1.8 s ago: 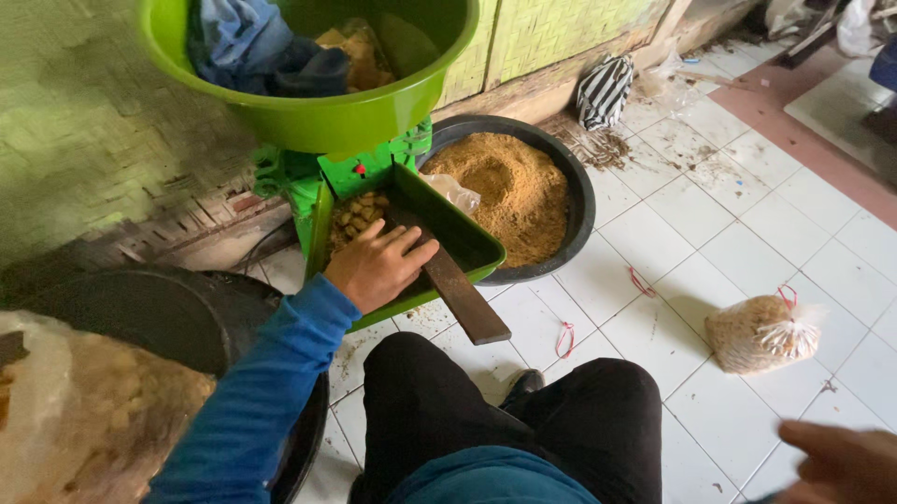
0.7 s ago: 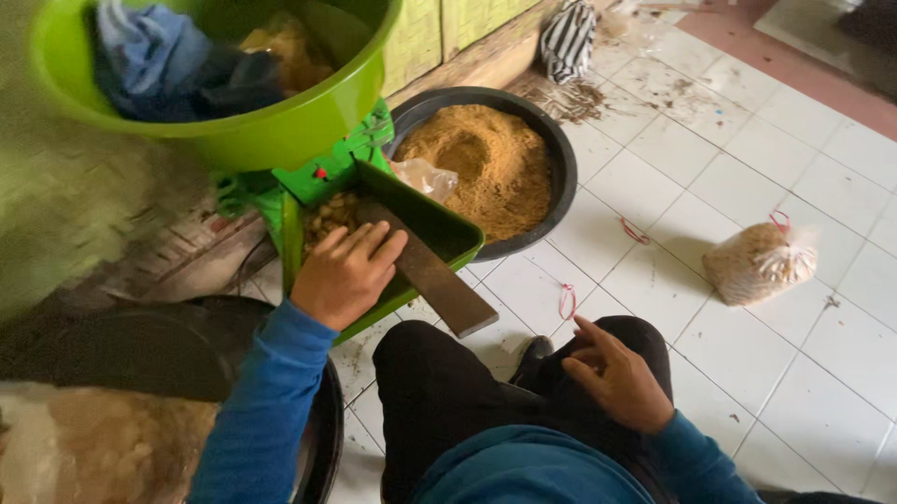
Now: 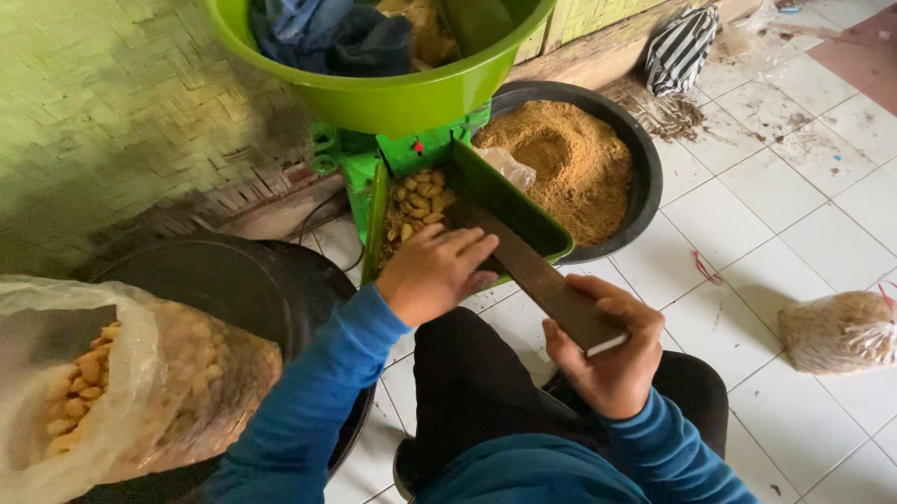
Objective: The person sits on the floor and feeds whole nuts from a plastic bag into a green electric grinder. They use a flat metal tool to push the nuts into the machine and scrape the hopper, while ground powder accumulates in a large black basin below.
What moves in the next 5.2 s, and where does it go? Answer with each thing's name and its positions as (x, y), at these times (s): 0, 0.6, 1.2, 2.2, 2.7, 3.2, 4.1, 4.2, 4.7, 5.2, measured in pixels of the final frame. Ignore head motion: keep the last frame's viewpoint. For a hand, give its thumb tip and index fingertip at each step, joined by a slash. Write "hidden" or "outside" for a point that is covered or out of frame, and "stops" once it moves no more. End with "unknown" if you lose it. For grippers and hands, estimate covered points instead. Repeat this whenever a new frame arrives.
flat brown metal bar: (530, 272) (497, 220) (520, 212) (497, 215) (505, 223) (501, 221) (546, 244) (529, 251) (502, 231) (496, 221)
small heap of tan nuts: (415, 207) (416, 238) (418, 221) (417, 214) (414, 215) (422, 230) stops
left hand: (485, 274)/(487, 241) (424, 213)/(409, 218) (423, 232)/(419, 209) (411, 258)/(407, 241) (387, 271)/(380, 275) (415, 207)/(416, 205) (427, 224)/(420, 213) (421, 201)/(421, 198) (415, 207)/(411, 207) (410, 229)/(409, 222)
right hand: (546, 323)/(611, 303) (521, 267)/(543, 251) (570, 259)/(580, 239) (535, 271)/(542, 246) (535, 270)/(542, 249) (532, 270)/(537, 248) (601, 307)/(610, 280) (576, 309)/(579, 281) (526, 284)/(526, 260) (523, 268)/(526, 246)

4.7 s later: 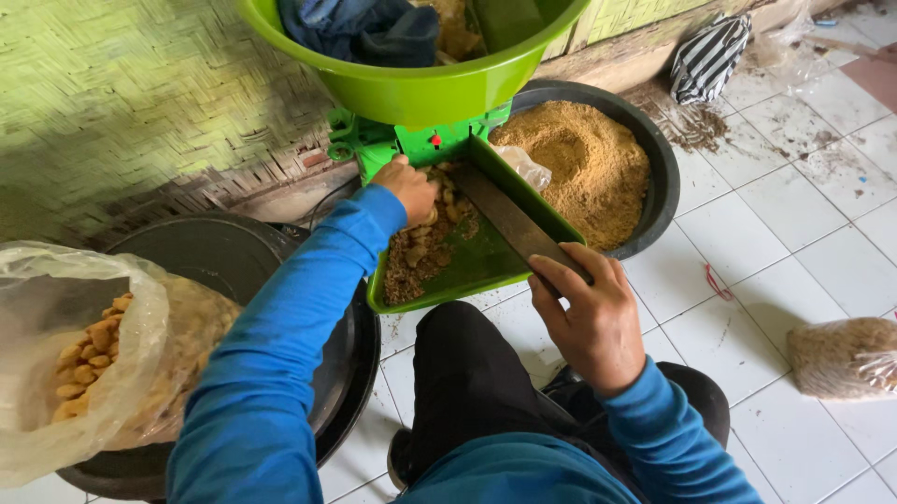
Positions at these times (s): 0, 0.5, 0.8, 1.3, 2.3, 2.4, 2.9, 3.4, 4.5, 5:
flat brown metal bar: (514, 227) (509, 216) (554, 249) (512, 228) (495, 207) (497, 208) (584, 258) (535, 246) (500, 212) (547, 228)
small heap of tan nuts: (433, 223) (435, 223) (433, 238) (439, 230) (435, 239) (434, 242) (451, 217) (447, 203) (441, 213) (439, 220)
left hand: (426, 199)/(421, 198) (420, 220)/(419, 213) (441, 214)/(432, 196) (439, 227)/(425, 214) (432, 276)/(428, 216) (413, 284)/(431, 218) (442, 223)/(421, 197) (433, 209)/(443, 191) (438, 234)/(433, 221) (427, 276)/(414, 235)
right hand: (536, 283)/(538, 258) (534, 266)/(539, 243) (610, 324)/(618, 296) (533, 283)/(539, 259) (513, 257)/(516, 233) (513, 255)/(517, 231) (660, 331)/(667, 301) (587, 307)/(593, 283) (520, 259)/(521, 236) (607, 290)/(608, 262)

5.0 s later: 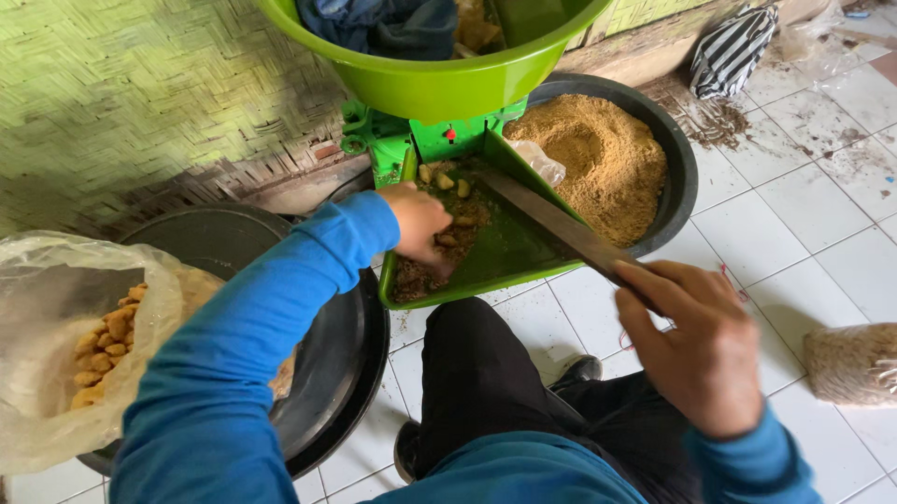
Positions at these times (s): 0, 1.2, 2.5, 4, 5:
flat brown metal bar: (563, 228) (507, 222) (496, 217) (580, 277) (522, 213)
small heap of tan nuts: (450, 216) (451, 228) (446, 234) (446, 228) (447, 226)
left hand: (436, 273)/(424, 230) (433, 223)/(431, 224) (432, 240)/(431, 228) (428, 220)/(441, 213) (425, 213)/(446, 203)
right hand: (624, 295)/(627, 265) (531, 281)/(532, 254) (518, 272)/(520, 243) (638, 351)/(635, 314) (550, 266)/(549, 237)

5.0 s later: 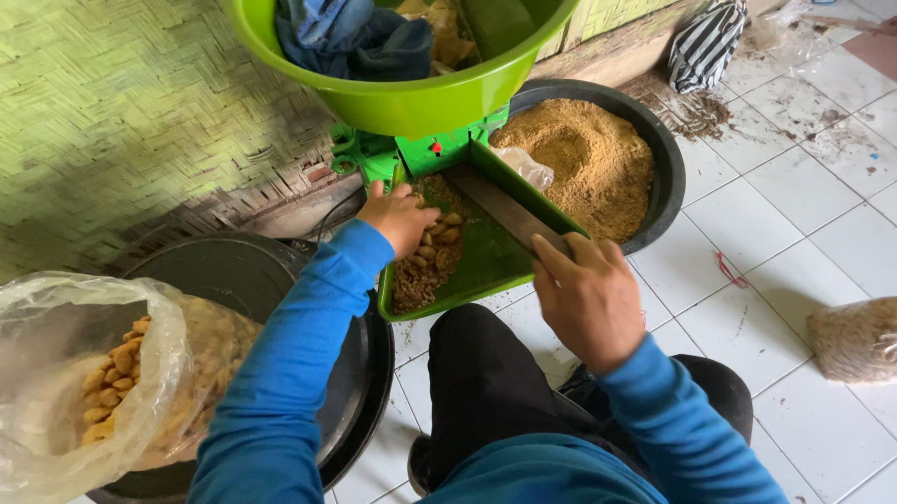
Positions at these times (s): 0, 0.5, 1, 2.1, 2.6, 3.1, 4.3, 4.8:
flat brown metal bar: (507, 216) (485, 222) (482, 225) (504, 214) (496, 216) (527, 259) (490, 248) (478, 239)
small heap of tan nuts: (439, 235) (438, 240) (435, 245) (440, 234) (443, 251) stops
left hand: (416, 224)/(436, 213) (417, 233)/(434, 220) (420, 250)/(431, 225) (440, 250)/(441, 217) (436, 273)/(440, 226) (441, 288)/(439, 230) (447, 275)/(442, 242) (446, 274)/(441, 242)
right hand: (538, 265)/(535, 237) (512, 274)/(509, 247) (512, 281)/(507, 254) (536, 267)/(531, 245) (522, 268)/(518, 245) (584, 321)/(573, 287) (535, 303)/(530, 275) (505, 293)/(500, 266)

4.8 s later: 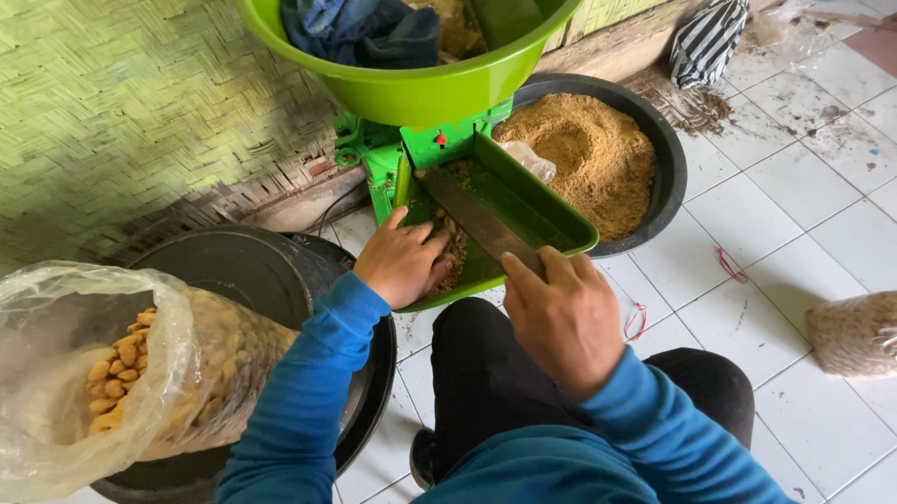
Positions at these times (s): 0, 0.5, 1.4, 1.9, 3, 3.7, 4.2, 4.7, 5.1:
flat brown metal bar: (482, 228) (483, 215) (509, 207) (499, 199) (503, 217) (504, 222) (522, 211) (580, 237) (611, 240)
small heap of tan nuts: (450, 248) (451, 244) (449, 251) (446, 260) (446, 259) (447, 252) (446, 257) (432, 234) (441, 224)
left hand: (448, 265)/(443, 233) (449, 264)/(444, 235) (454, 245)/(432, 235) (456, 267)/(427, 257) (456, 276)/(430, 272) (458, 276)/(433, 270) (452, 270)/(429, 256) (401, 297)/(414, 264) (431, 214)/(436, 193)
right hand: (509, 282)/(504, 255) (501, 270)/(498, 240) (542, 259)/(537, 236) (522, 242)/(518, 222) (538, 270)/(531, 241) (546, 284)/(541, 253) (561, 260)/(558, 235) (677, 300)/(677, 267) (712, 301)/(712, 270)

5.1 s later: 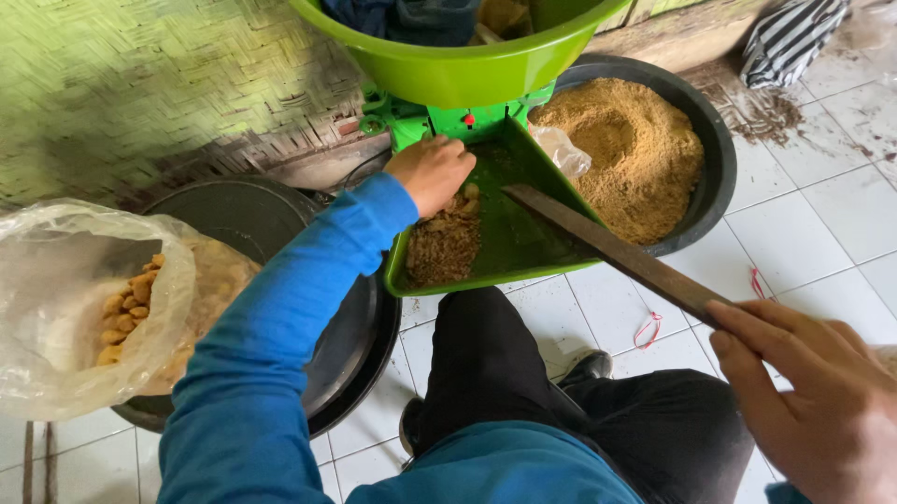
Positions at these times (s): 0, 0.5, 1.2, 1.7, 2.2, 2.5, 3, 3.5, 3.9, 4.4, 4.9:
flat brown metal bar: (621, 256) (577, 211) (547, 185) (622, 250) (579, 209) (549, 195) (536, 186) (547, 219) (534, 210) (517, 194) (560, 213)
small heap of tan nuts: (454, 206) (463, 228) (469, 212) (477, 184) (464, 196) (459, 198) (459, 201) (464, 219) (463, 233) (463, 223) (463, 222)
left hand: (445, 194)/(454, 173) (453, 223)/(461, 208) (455, 227)/(467, 200) (470, 197)/(461, 193) (467, 209)/(462, 180) (466, 220)/(461, 204) (445, 218)/(446, 204) (452, 226)/(449, 224) (465, 243)/(451, 235) (478, 254)/(450, 226) (481, 256)/(454, 229)
right hand: (718, 341)/(725, 308) (631, 285)/(626, 250) (584, 255)/(584, 222) (691, 331)/(694, 296) (616, 280)/(618, 248) (575, 255)/(578, 226) (559, 243)/(559, 215) (593, 285)/(590, 248) (573, 276)/(574, 240) (541, 260)/(543, 230) (592, 283)/(594, 250)

